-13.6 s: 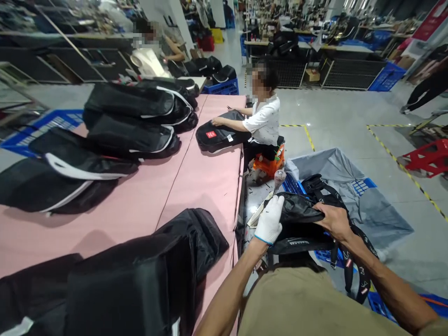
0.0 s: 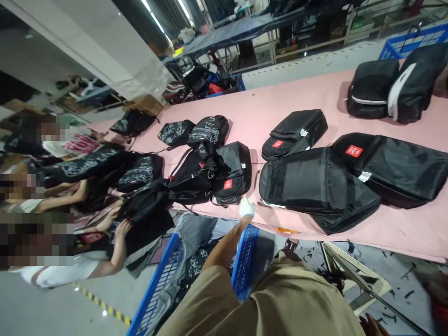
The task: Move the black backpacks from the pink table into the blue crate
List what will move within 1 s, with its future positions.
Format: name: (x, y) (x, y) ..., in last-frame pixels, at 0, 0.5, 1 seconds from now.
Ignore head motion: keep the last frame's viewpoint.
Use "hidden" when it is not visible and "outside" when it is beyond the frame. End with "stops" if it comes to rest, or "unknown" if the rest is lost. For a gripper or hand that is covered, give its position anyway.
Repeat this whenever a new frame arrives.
black backpack with red label: (232, 172) (228, 179) (222, 188)

